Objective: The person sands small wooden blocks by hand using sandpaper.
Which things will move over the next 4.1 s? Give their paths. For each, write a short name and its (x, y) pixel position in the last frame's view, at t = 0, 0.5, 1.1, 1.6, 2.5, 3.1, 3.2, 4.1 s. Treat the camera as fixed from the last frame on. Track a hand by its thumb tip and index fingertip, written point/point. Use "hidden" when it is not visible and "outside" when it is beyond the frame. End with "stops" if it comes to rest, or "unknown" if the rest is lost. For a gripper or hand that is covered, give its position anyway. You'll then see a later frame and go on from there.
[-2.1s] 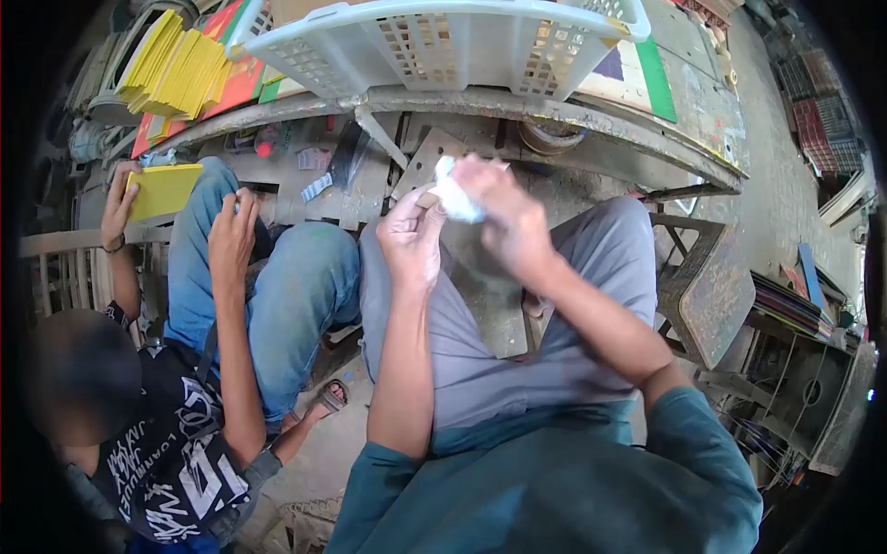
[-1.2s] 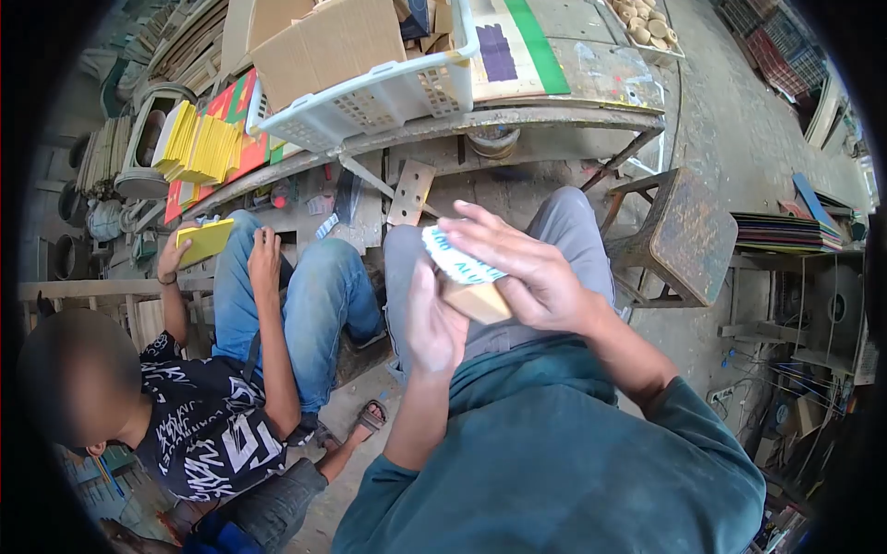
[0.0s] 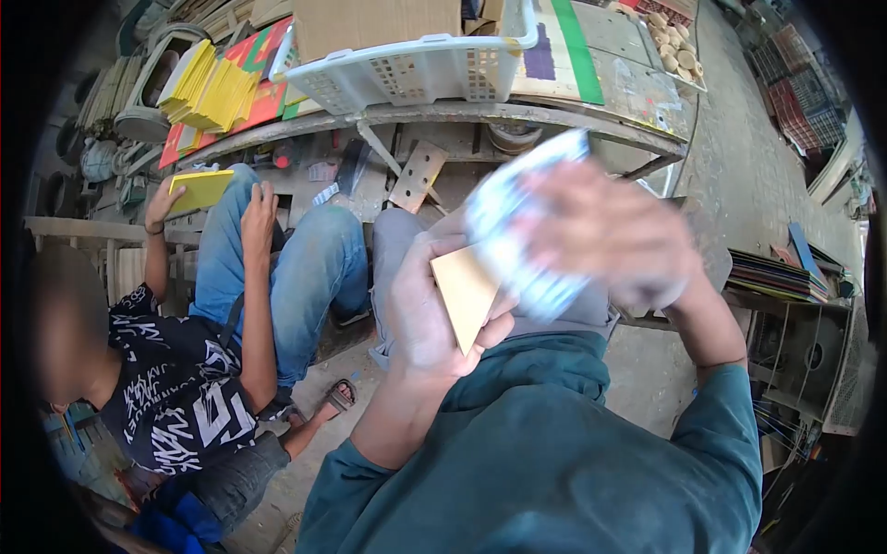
triangular wooden block: (466, 291) (475, 290) hidden hidden (480, 285) (516, 292) hidden hidden
sandpaper with blue-printed white backing: (527, 229) (505, 215) (512, 248) (551, 221) (527, 197) (537, 182) (517, 311) (519, 299)
left hand: (433, 224)/(499, 212) (444, 227)/(495, 238) (458, 206)/(514, 209) (442, 220)/(501, 231) (439, 219)/(484, 237) (448, 210)/(542, 187) (464, 187)/(545, 169) (461, 197)/(539, 180)
right hand: (579, 264)/(532, 261) (546, 281)/(513, 272) (560, 320)/(525, 295) (589, 314)/(540, 287) (599, 255)/(548, 235) (598, 260)/(537, 241) (582, 320)/(531, 326) (585, 326)/(534, 341)

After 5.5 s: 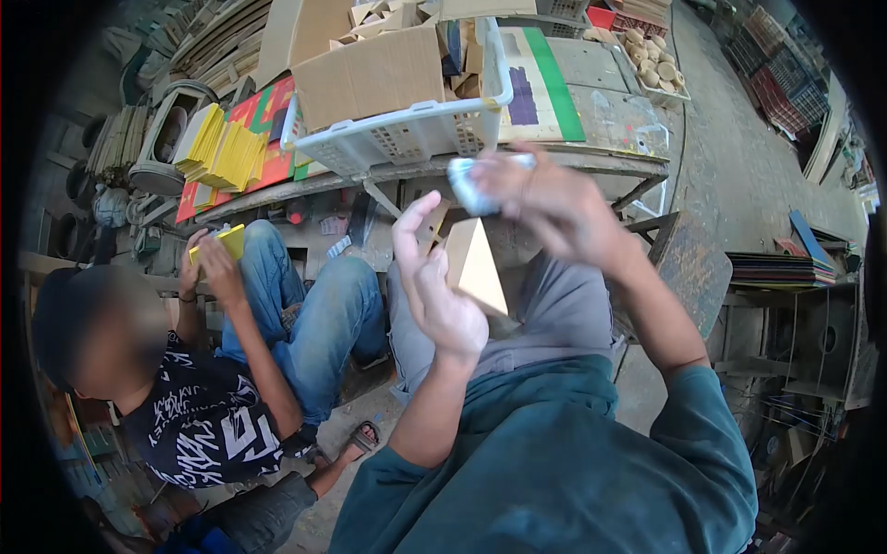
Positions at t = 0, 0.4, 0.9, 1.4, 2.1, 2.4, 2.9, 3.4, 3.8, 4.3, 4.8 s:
triangular wooden block: (475, 265) (474, 221) (458, 258) (466, 265) (465, 254) (465, 249) (465, 242) (442, 245) hidden hidden hidden
sandpaper with blue-printed white backing: (482, 183) (581, 216) (492, 223) (479, 214) (546, 190) (565, 189) (536, 150) (510, 147) (475, 243) (423, 251) (449, 264)
left hand: (433, 252)/(430, 199) (430, 235)/(454, 190) (474, 278)/(447, 212) (461, 296)/(462, 227) (502, 231)/(478, 183) (417, 235)/(475, 181) (458, 260)/(456, 189) (422, 262)/(436, 194) (402, 292)/(406, 213) (474, 314)/(417, 217) (463, 333)/(434, 221)
right hand: (525, 205)/(485, 194) (591, 245)/(578, 199) (525, 248)/(485, 230) (524, 241)/(476, 235) (589, 270)/(549, 272) (609, 267)/(562, 253) (589, 208)/(529, 207) (562, 230)/(502, 219) (539, 313)/(464, 320) (478, 303)/(422, 308) (510, 323)/(451, 322)

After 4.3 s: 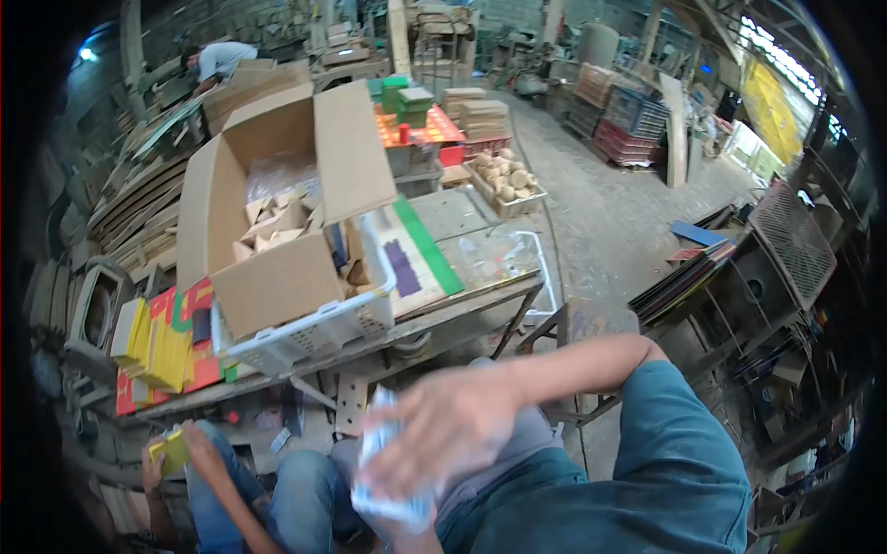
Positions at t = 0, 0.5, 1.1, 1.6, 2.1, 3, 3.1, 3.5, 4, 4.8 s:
triangular wooden block: hidden hidden (417, 466) (421, 466) (380, 363) (322, 109) hidden hidden hidden (446, 443)
sandpaper with blue-printed white backing: (391, 464) (413, 469) (427, 410) (421, 419) (363, 401) (342, 36) (334, 51) (331, 74) (287, 150) (423, 419)
left hand: (441, 489)/(375, 441) (440, 504)/(388, 441) (419, 491)/(385, 430) (416, 495)/(394, 437) (381, 414)/(355, 379) (325, 98)/(318, 108) (331, 102)/(324, 112) (331, 110)/(324, 124) (303, 227)/(304, 221) (467, 451)/(427, 420)
right hand: (442, 483)/(407, 499) (468, 487)/(431, 501) (473, 430)/(426, 435) (466, 436)/(422, 442) (399, 420)/(369, 426) (355, 39)/(324, 43) (345, 51)/(312, 56) (341, 70)/(307, 81) (305, 157)/(275, 157) (460, 428)/(431, 426)

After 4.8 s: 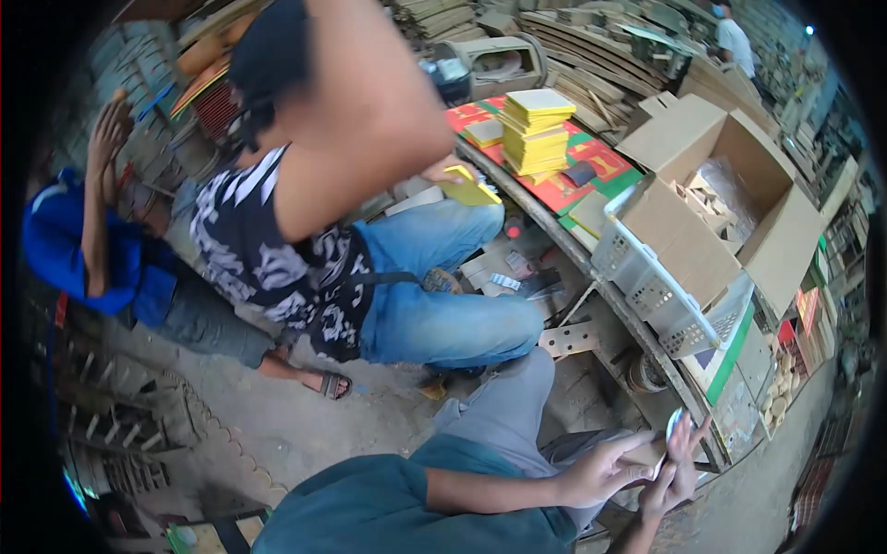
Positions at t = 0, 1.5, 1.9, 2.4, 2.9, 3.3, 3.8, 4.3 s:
triangular wooden block: (643, 453) (660, 448) (668, 436) (674, 441) (680, 446) (674, 420) (693, 412) (691, 403)
sandpaper with blue-printed white backing: (674, 428) (725, 447) (709, 450) (663, 468) (738, 405) (694, 429) (727, 412) (699, 432)
left hand: (644, 473)/(657, 429) (664, 450)/(676, 413) (659, 448)/(676, 412) (664, 458)/(677, 425) (672, 466)/(689, 416) (665, 431)/(684, 401) (682, 416)/(691, 383) (687, 421)/(691, 375)
right hand: (674, 459)/(668, 436) (709, 482)/(712, 458) (705, 479)/(701, 459) (673, 487)/(665, 475) (732, 436)/(736, 411) (695, 452)/(692, 425) (715, 446)/(728, 421) (678, 458)/(698, 432)

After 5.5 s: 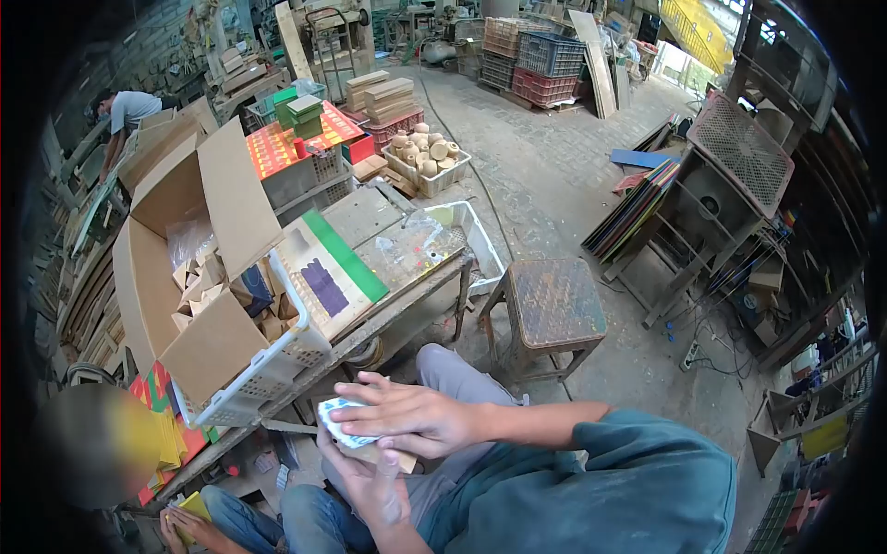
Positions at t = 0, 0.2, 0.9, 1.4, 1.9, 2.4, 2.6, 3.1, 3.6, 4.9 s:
triangular wooden block: (380, 456) (360, 466) hidden hidden hidden (409, 450) (403, 450) (404, 448) (403, 449) (410, 450)
sandpaper with blue-printed white backing: (348, 421) (331, 427) (383, 461) (387, 451) (395, 445) (396, 440) (407, 456) (418, 456) (415, 456) (399, 436)
left hand: (383, 450)/(337, 416) (318, 430)/(327, 400) (357, 429)/(362, 423) (376, 437)/(380, 437) (379, 447)/(386, 449) (384, 445)/(392, 449) (377, 444)/(385, 450) (379, 440)/(388, 447) (378, 443)/(386, 448) (385, 440)/(393, 447)
right hand: (385, 443)/(346, 425) (353, 459)/(318, 441) (386, 475)/(379, 465) (387, 463)/(385, 457) (378, 456)/(394, 441) (405, 428)/(395, 452) (414, 428)/(392, 450) (435, 420)/(405, 451) (431, 429)/(405, 459) (425, 418)/(399, 438)

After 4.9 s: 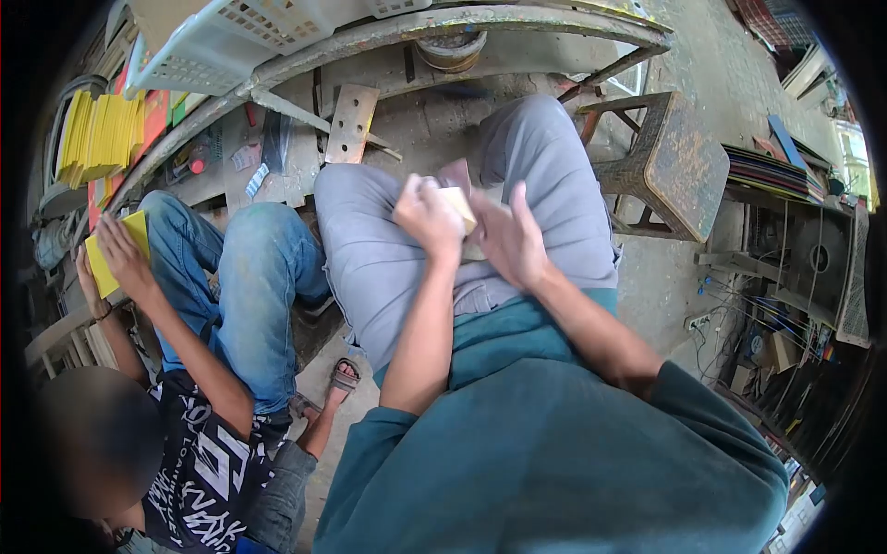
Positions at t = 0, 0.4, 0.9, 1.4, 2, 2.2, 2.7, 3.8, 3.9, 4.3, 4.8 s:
triangular wooden block: (456, 209) (450, 206) (427, 205) (363, 260) (397, 224) (432, 209) (410, 194) (406, 195) (404, 192) (416, 199) (413, 196)
sandpaper with blue-printed white backing: (457, 181) (456, 189) (450, 208) (503, 210) (541, 214) (477, 189) (453, 227) (426, 201) (419, 206) (430, 190) (433, 175)
left hand: (428, 176)/(432, 192) (394, 172)/(424, 187) (365, 186)/(410, 198) (301, 200)/(343, 226) (349, 184)/(372, 203) (376, 177)/(398, 190) (401, 174)/(429, 171) (381, 179)/(407, 169) (386, 172)/(408, 171) (381, 178)/(407, 166) (377, 177)/(399, 171)
right hand: (523, 177)/(452, 183) (496, 187)/(442, 197) (448, 253)/(441, 200) (528, 249)/(526, 205) (527, 235)/(521, 197) (510, 235)/(487, 182) (436, 291)/(444, 207) (444, 250)/(429, 194) (437, 255)/(422, 197) (447, 229)/(430, 178) (443, 197)/(420, 160)

